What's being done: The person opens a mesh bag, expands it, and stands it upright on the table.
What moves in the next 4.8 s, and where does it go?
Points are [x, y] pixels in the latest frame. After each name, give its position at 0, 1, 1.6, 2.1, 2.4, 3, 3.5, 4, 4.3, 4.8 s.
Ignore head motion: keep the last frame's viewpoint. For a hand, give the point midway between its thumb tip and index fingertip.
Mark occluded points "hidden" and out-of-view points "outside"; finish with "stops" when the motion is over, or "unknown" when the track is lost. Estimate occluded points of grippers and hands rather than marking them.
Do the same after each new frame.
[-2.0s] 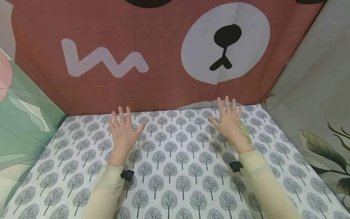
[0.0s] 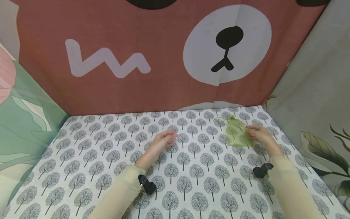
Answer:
green mesh drawstring bag: [237, 133] [224, 128] [209, 129] [203, 132] [199, 135] [196, 138] [192, 142] [190, 146] [189, 145] [185, 145]
left hand: [176, 133] [186, 130] [192, 133] [193, 133] [192, 132] [189, 134] [186, 129] stops
right hand: [248, 128] [235, 123] [218, 124] [212, 126] [208, 129] [203, 130] [198, 134] [195, 132] [195, 131] [193, 131]

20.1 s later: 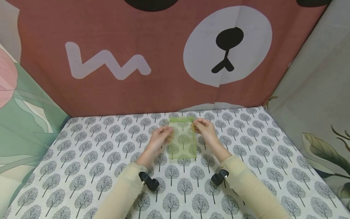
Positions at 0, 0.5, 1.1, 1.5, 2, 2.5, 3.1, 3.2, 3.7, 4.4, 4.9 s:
green mesh drawstring bag: [183, 139] [181, 137] [182, 135] [178, 131] [180, 128] stops
right hand: [195, 122] [193, 124] [194, 126] [191, 132] [190, 133] [191, 130] [190, 129] [191, 128] [191, 127] stops

